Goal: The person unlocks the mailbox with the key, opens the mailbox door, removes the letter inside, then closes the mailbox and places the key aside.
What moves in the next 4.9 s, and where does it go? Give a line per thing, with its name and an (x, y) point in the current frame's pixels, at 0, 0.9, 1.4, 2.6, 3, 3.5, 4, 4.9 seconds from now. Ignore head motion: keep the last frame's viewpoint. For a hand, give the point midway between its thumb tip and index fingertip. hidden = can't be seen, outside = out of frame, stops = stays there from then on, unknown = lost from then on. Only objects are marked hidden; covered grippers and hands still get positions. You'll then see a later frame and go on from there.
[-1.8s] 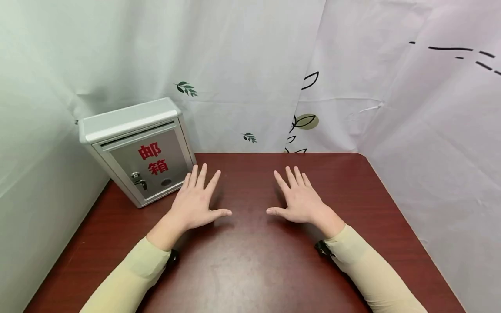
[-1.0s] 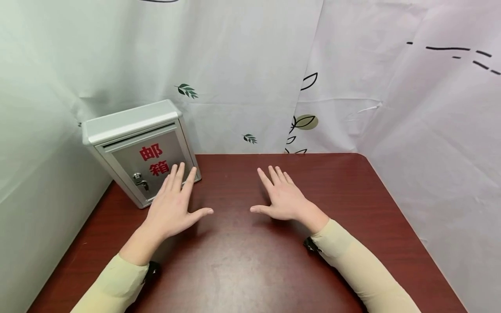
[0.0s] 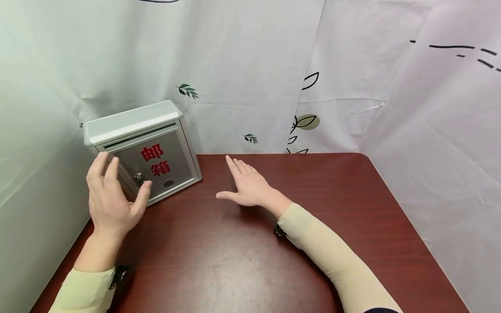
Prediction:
silver metal mailbox: (144, 154) (144, 154) (144, 154) (144, 153) (150, 154) (162, 154) (178, 153) (203, 153)
bunch of keys: (140, 181) (140, 181) (140, 181) (140, 181) (147, 183) (157, 184) (170, 183) (190, 180)
left hand: (122, 171) (93, 170) (103, 169) (106, 168) (111, 169) (123, 167) (141, 166) (167, 162)
right hand: (217, 176) (198, 156) (193, 147) (184, 146) (189, 148) (201, 150) (215, 151) (238, 155)

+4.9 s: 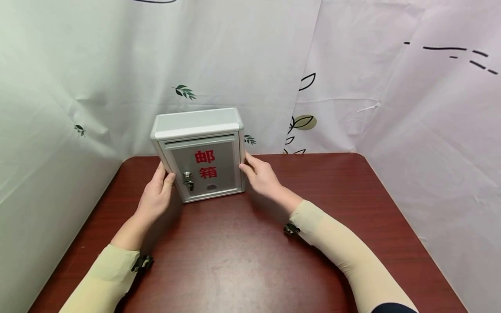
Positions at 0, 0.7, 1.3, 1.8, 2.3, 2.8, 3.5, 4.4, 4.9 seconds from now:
silver metal mailbox: (202, 155) (224, 154) (238, 153) (245, 150) stops
bunch of keys: (189, 183) (208, 181) (220, 178) (227, 176) stops
left hand: (164, 164) (185, 160) (200, 157) (208, 153) stops
right hand: (237, 157) (258, 160) (271, 160) (277, 158) (278, 157) (283, 151) (252, 160) (222, 171) (222, 173)

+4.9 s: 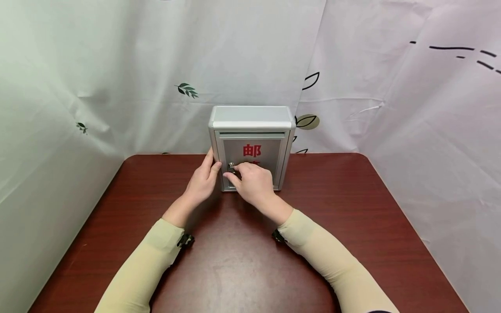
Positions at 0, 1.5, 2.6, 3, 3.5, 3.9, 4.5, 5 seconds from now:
bunch of keys: (233, 171) (230, 176) (230, 180) (233, 188) (242, 198) (252, 204) (274, 212) (287, 214)
right hand: (225, 172) (224, 172) (225, 177) (229, 184) (238, 196) (248, 203) (269, 211) (285, 213)

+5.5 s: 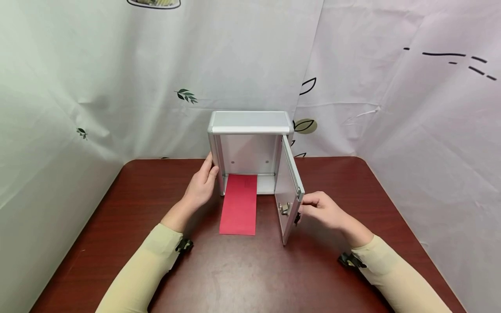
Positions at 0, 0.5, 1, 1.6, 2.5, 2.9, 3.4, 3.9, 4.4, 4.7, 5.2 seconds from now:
red envelope: (240, 203) (240, 203) (240, 203) (240, 203) (240, 203) (240, 204) (242, 204) (247, 204) (243, 200) (226, 196) (189, 179)
left hand: (211, 157) (209, 157) (200, 168) (224, 194) (233, 201) (235, 203) (235, 205) (237, 206) (231, 202) (221, 198) (181, 182)

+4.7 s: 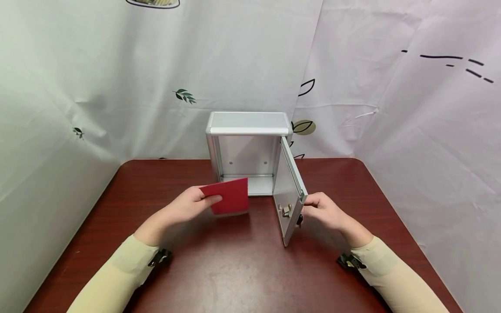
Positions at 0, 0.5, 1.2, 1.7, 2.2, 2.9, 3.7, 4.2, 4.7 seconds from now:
red envelope: (224, 197) (187, 179) (159, 186) (157, 194) (154, 195) stops
left hand: (219, 199) (179, 183) (148, 186) (144, 194) (135, 198) (132, 202) (142, 175) (175, 155) (203, 158)

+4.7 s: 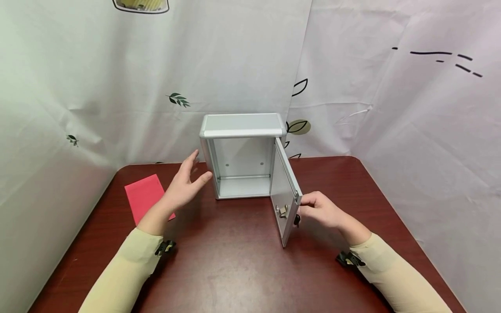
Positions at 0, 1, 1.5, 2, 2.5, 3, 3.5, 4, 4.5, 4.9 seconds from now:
bunch of keys: (297, 219) (289, 220) (274, 220) (257, 216) (243, 209) (233, 200) (228, 191) (227, 188) stops
right hand: (293, 216) (285, 219) (269, 220) (250, 215) (234, 207) (225, 198) (220, 187) (218, 183) stops

